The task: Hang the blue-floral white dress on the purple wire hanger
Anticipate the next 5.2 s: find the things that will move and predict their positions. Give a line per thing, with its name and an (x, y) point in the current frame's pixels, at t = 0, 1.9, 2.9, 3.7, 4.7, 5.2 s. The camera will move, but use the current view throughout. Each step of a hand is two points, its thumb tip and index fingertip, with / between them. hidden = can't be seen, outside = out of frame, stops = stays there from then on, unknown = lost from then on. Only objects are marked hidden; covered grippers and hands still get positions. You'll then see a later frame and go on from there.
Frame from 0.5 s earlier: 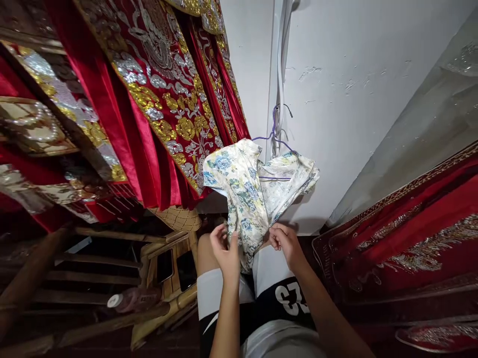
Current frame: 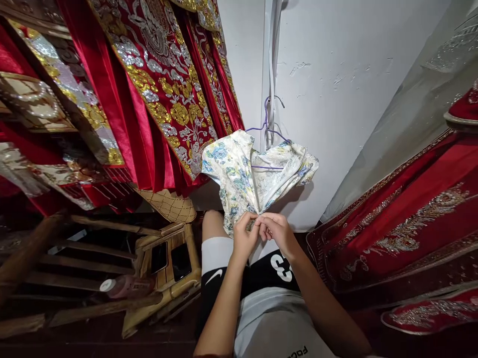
blue-floral white dress: (246, 189) (263, 182) (284, 225) (275, 234) (268, 201) (276, 188)
purple wire hanger: (267, 142) (267, 142) (267, 142) (267, 142) (286, 148) (277, 135)
left hand: (258, 221)/(259, 225) (218, 185)/(217, 178) (281, 212)/(291, 201) (246, 228)/(240, 223) (238, 158)/(244, 154) (232, 146)/(242, 143)
right hand: (260, 218)/(257, 227) (265, 204)/(265, 213) (284, 215)/(282, 215) (293, 219)/(291, 221) (301, 175)/(292, 175) (317, 160)/(317, 153)

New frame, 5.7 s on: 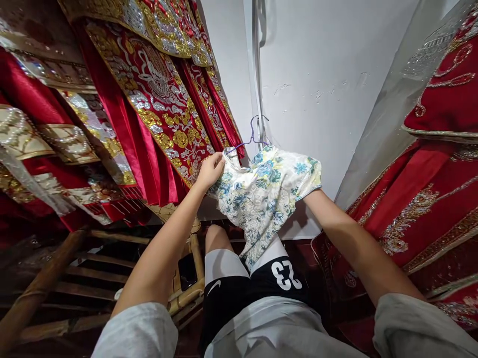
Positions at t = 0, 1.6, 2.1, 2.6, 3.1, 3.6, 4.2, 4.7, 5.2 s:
blue-floral white dress: (265, 194) (243, 194) (245, 202) (249, 201) (246, 202) (245, 197) (247, 198) stops
purple wire hanger: (255, 145) (257, 142) (254, 155) (260, 155) stops
left hand: (223, 160)/(226, 160) (215, 178)/(233, 178) (237, 212)/(233, 203) (255, 229)/(249, 216) (235, 222)/(227, 216) (258, 227)/(261, 226) (258, 228)/(262, 230) (258, 231)/(261, 234) (258, 231)/(260, 234)
right hand: (273, 154)/(268, 157) (281, 173)/(296, 142) (274, 183)/(285, 155) (268, 215)/(268, 226) (266, 220)/(272, 232) (260, 226)/(264, 235) (265, 204)/(263, 213) (265, 201)/(265, 209) (266, 189)/(266, 195)

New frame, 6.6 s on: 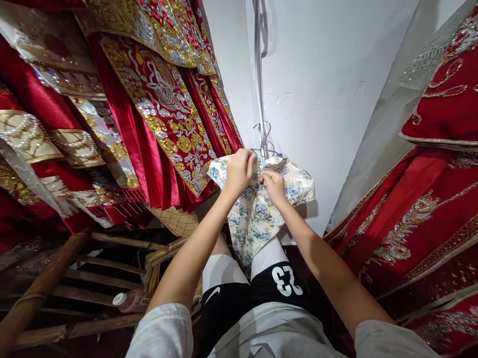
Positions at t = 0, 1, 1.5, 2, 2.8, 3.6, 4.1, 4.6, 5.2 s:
blue-floral white dress: (258, 204) (266, 233) (271, 244) (269, 246) (265, 208) (265, 209) (267, 209) (261, 213) (261, 211)
purple wire hanger: (264, 149) (264, 149) (264, 149) (264, 149) (264, 149) (264, 149) (281, 159) (275, 166) (277, 162)
left hand: (251, 154)/(253, 157) (245, 208)/(247, 215) (262, 212)/(266, 207) (254, 238)/(241, 246) (241, 198)/(239, 201) (226, 195)/(225, 191) (241, 172)/(245, 167) (234, 177)/(237, 170) (236, 170)/(232, 174)
right hand: (259, 174)/(261, 183) (266, 219)/(265, 228) (266, 211)/(266, 213) (284, 238)/(285, 242) (297, 176)/(300, 181) (297, 178)/(302, 185) (296, 181)/(300, 188) (291, 191)/(293, 194) (297, 192)/(295, 194)

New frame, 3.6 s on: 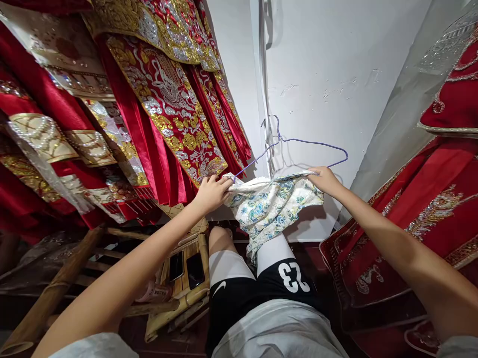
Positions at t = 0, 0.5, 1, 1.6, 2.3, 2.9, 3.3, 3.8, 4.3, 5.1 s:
blue-floral white dress: (270, 206) (273, 206) (266, 210) (267, 208) (271, 210) (266, 210) (272, 204) (278, 192) (268, 195) (234, 214)
purple wire hanger: (285, 156) (288, 155) (280, 162) (282, 158) (285, 160) (280, 161) (278, 157) (270, 147) (270, 148) hidden
left hand: (231, 191)/(231, 188) (247, 169)/(250, 164) (240, 174)/(242, 166) (241, 167)/(237, 171) (240, 168)/(240, 170) (244, 153)/(246, 156) (251, 155)/(249, 161) (239, 157)/(239, 164) (225, 169)/(228, 166) unknown
right hand: (304, 174)/(309, 181) (303, 177)/(307, 184) (297, 188)/(300, 191) (304, 189)/(301, 190) (305, 188)/(303, 190) (296, 189)/(295, 192) (315, 181)/(316, 155) (304, 161)/(301, 167) (321, 159)/(302, 164) (286, 235)/(277, 188)

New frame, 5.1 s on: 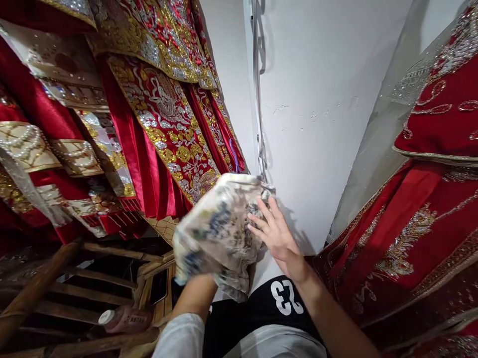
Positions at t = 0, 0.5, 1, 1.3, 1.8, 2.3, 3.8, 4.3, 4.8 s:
blue-floral white dress: (224, 231) (249, 203) (245, 218) (243, 219) (247, 211) (253, 215) (264, 213) (273, 214) (266, 266)
right hand: (277, 253)/(268, 204) (276, 238)/(267, 228) (262, 233)/(262, 247) (260, 235)/(263, 248) (252, 245)/(253, 254) (260, 168)/(257, 175) (260, 236)/(265, 243) (266, 221)/(260, 228) (263, 252)/(260, 243)

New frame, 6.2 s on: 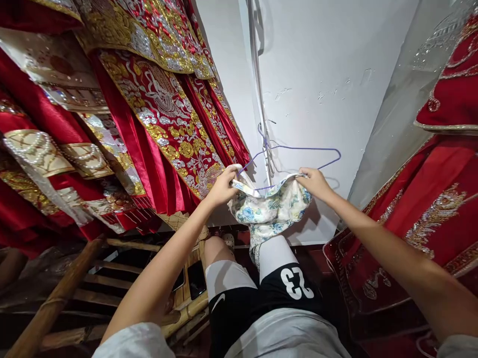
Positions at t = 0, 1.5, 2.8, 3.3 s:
blue-floral white dress: (270, 209) (266, 200) (248, 203) (251, 211)
purple wire hanger: (276, 163) (260, 154) (269, 156) (259, 163)
left hand: (238, 188)/(236, 187) (230, 159)/(225, 173) unknown
right hand: (296, 179)/(300, 183) (307, 167)/(289, 175) (291, 185)/(295, 166) (282, 191)/(286, 171)

